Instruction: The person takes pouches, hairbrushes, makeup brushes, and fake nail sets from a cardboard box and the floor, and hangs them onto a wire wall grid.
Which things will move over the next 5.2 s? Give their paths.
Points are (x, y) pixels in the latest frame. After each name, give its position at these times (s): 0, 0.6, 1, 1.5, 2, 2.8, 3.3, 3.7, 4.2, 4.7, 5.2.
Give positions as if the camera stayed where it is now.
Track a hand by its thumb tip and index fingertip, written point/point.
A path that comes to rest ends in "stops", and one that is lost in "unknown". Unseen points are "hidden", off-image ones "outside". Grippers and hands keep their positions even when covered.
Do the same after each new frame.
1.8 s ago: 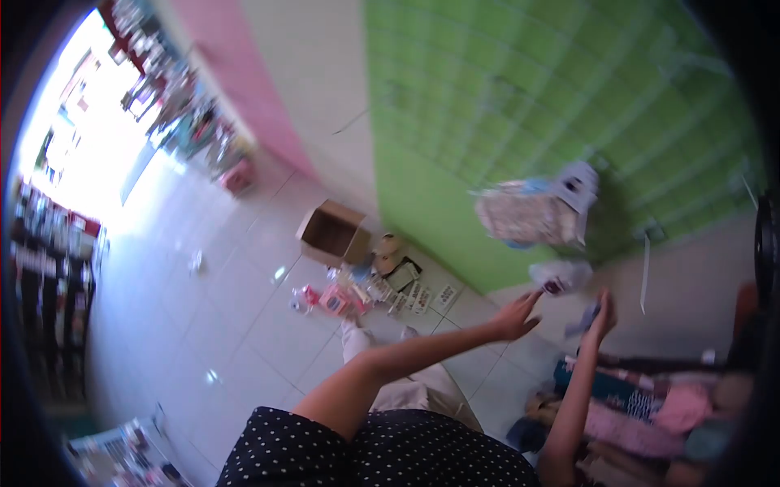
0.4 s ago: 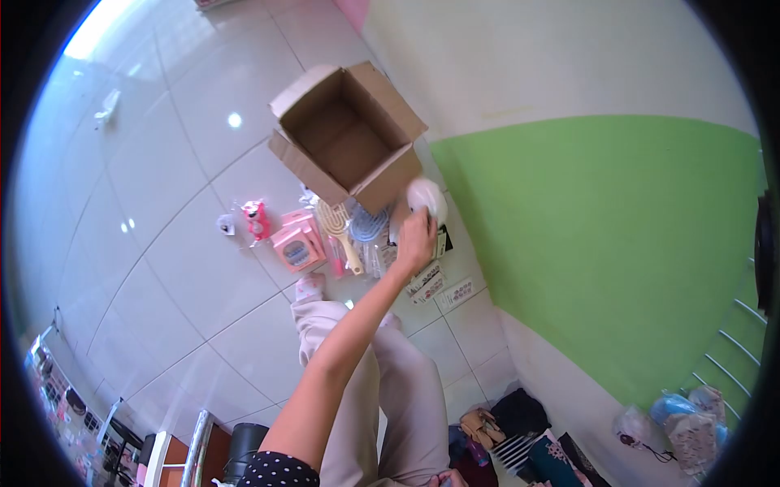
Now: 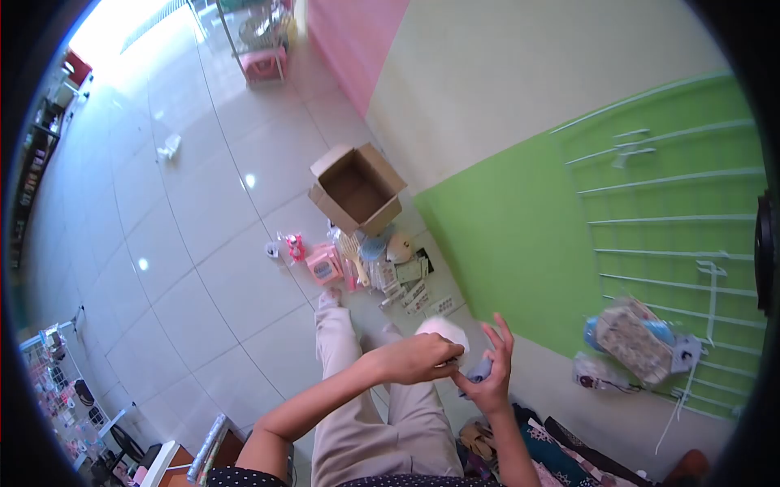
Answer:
pale pink pouch in drawstring bag: (441, 334) outside outside (615, 480) (600, 453) (607, 402) (597, 391) stops
peach pouch in drawstring bag: (401, 248) (401, 248) (401, 248) (401, 248) (401, 248) (401, 248) (401, 248) (401, 248) (400, 248) (440, 311) (581, 401)
gray cloth: (481, 369) (587, 484) outside outside (637, 462) (621, 418) (476, 441) (446, 430) (460, 422) (475, 412) (582, 446)
left hand: (456, 362)/(448, 354) (625, 477)/(620, 464) outside/(661, 484) (658, 476)/(656, 472) (673, 435)/(672, 428) (631, 429)/(646, 414) (379, 371)/(369, 355) (380, 286)/(372, 282) (400, 258)/(395, 261) (443, 346)/(431, 312) (558, 471)/(564, 449)
right hand: (455, 368)/(477, 340) (575, 483)/(589, 464) outside/(630, 476) (643, 482)/(643, 478) (660, 447)/(657, 444) (643, 403)/(642, 397) (468, 438)/(472, 437) (437, 425)/(446, 430) (440, 391)/(445, 399) (483, 390)/(480, 392) (604, 423)/(602, 418)

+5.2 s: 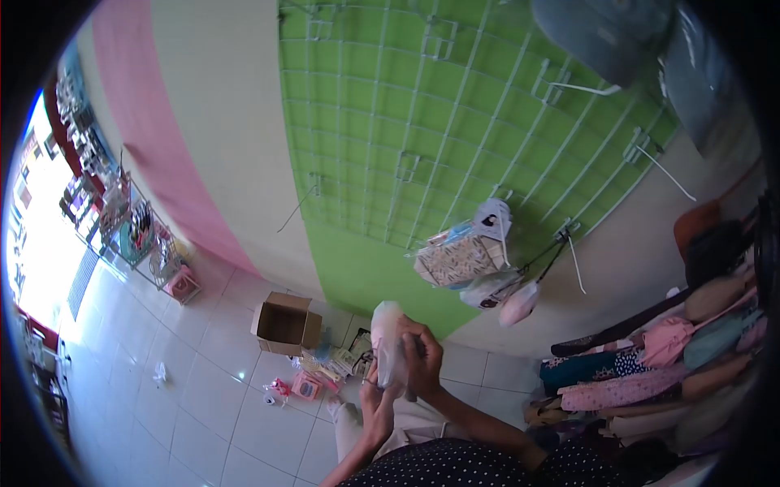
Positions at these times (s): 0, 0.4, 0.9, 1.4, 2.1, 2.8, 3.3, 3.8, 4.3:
peach pouch in drawstring bag: (388, 335) (474, 381) (494, 377) (515, 364) (502, 374) (537, 363) (525, 364) (506, 305) (501, 312)
gray cloth: (413, 359) (511, 372) (530, 374) (549, 370) (555, 373) (578, 375) (603, 334) (577, 278) (509, 368)
left hand: (391, 385)/(392, 369) (472, 382)/(481, 356) (509, 359)/(511, 351) (525, 339)/(526, 335) (549, 319)/(551, 324) (560, 333)/(565, 312) (575, 291)/(570, 297) (551, 244)/(545, 244) (383, 406)/(374, 393)
right hand: (410, 334)/(405, 333) (487, 357)/(484, 357) (522, 343)/(516, 340) (547, 338)/(543, 334) (552, 342)/(540, 336) (580, 338)/(571, 338) (591, 302)/(585, 303) (574, 248)/(570, 251) (501, 349)/(503, 353)

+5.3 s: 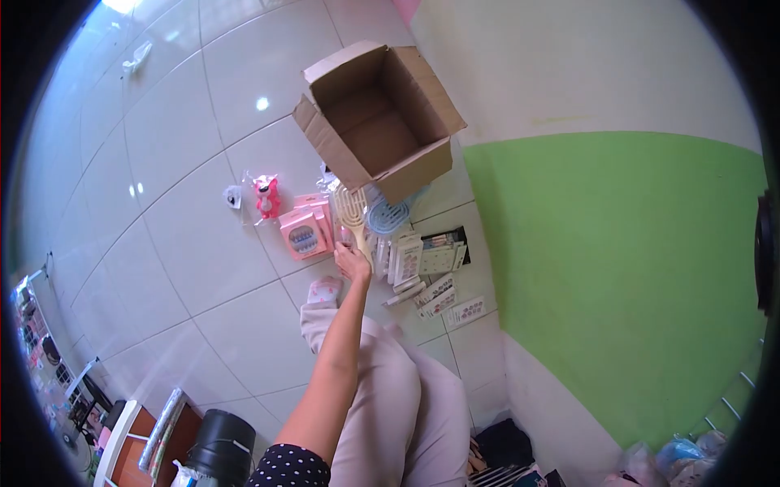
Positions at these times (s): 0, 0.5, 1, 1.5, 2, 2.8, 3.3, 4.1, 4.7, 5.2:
packaged cream hairbrush: (353, 215) (333, 442) hidden hidden hidden hidden hidden hidden hidden hidden
left hand: (356, 249)/(345, 246) (333, 450)/(331, 442) unknown
right hand: (439, 474)/(440, 472) outside unknown

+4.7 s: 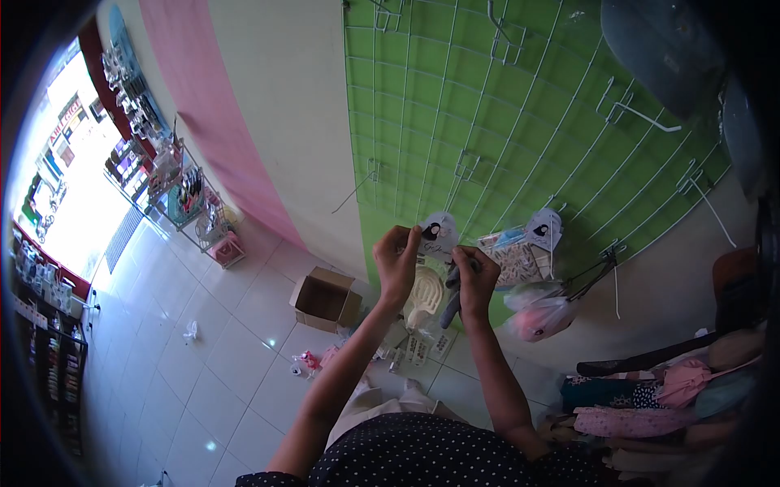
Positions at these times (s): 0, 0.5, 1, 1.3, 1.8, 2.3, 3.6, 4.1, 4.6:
packaged cream hairbrush: (424, 293) (444, 242) (449, 231) (442, 216) stops
packaged blue hairbrush: (354, 331) (354, 331) (354, 331) (354, 331) (354, 331) (357, 329) (441, 362) (407, 343) (405, 345)
gray cloth: (453, 292) (476, 243) (477, 208) (466, 326) (429, 406) hidden (468, 374) (478, 311) (469, 291)
left hand: (418, 228)/(417, 239) (442, 194)/(439, 192) (446, 182)/(444, 177) (380, 281)/(373, 269) (376, 356)/(370, 358) (358, 335)/(357, 341) (418, 398)/(430, 376) (404, 380)/(418, 368) (377, 373)/(367, 344)
right hand: (456, 250)/(452, 252) (473, 205)/(473, 205) (476, 191)/(479, 191) (463, 302)/(467, 301) (424, 406)/(428, 405) (427, 403)/(431, 403) (478, 336)/(463, 326) (469, 267)/(462, 262) (448, 258)/(443, 256)

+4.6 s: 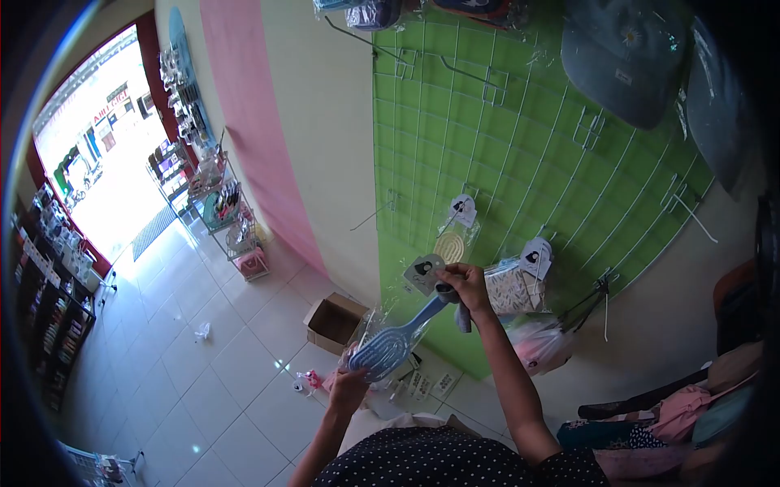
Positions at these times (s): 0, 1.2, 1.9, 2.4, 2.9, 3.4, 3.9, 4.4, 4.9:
packaged blue hairbrush: (392, 343) (408, 327) (410, 330) (411, 329) (414, 328) (428, 302) (463, 265) (441, 260) (441, 260)
gray cloth: (458, 304) (477, 294) (471, 309) (470, 303) (475, 290) (479, 280) (492, 257) (433, 407) (432, 439)
left hand: (365, 371)/(361, 344) (380, 348)/(391, 331) (384, 354)/(394, 338) (388, 350)/(397, 333) (394, 348)/(402, 332) (408, 325)/(416, 317) (403, 356)/(396, 351) (390, 435)/(390, 436) (352, 406)/(349, 406)
right hand: (440, 272)/(438, 271) (460, 260)/(455, 258) (456, 283)/(457, 284) (461, 277)/(463, 278) unknown

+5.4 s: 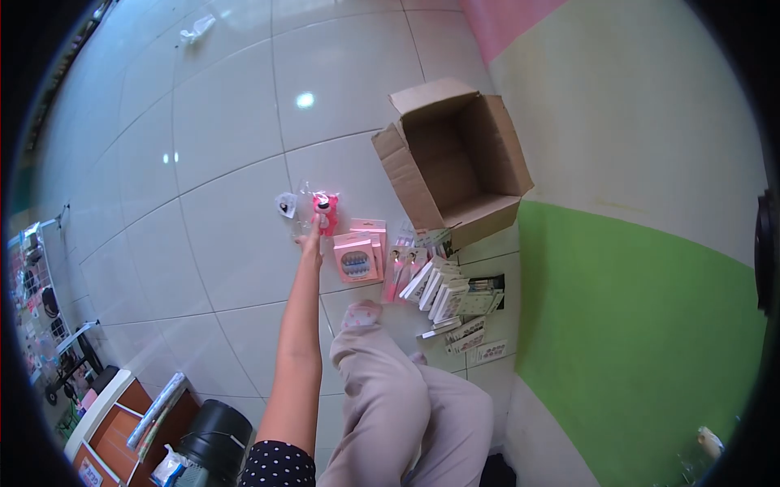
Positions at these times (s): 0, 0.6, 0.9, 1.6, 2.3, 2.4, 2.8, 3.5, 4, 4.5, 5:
packaged pink bear item: (324, 212) (326, 225) (360, 391) hidden hidden hidden hidden hidden hidden hidden hidden
left hand: (321, 215)/(298, 238) (313, 232)/(312, 227) (323, 423)/(313, 377) unknown
right hand: (403, 446)/(404, 440) (396, 441)/(391, 430) outside unknown

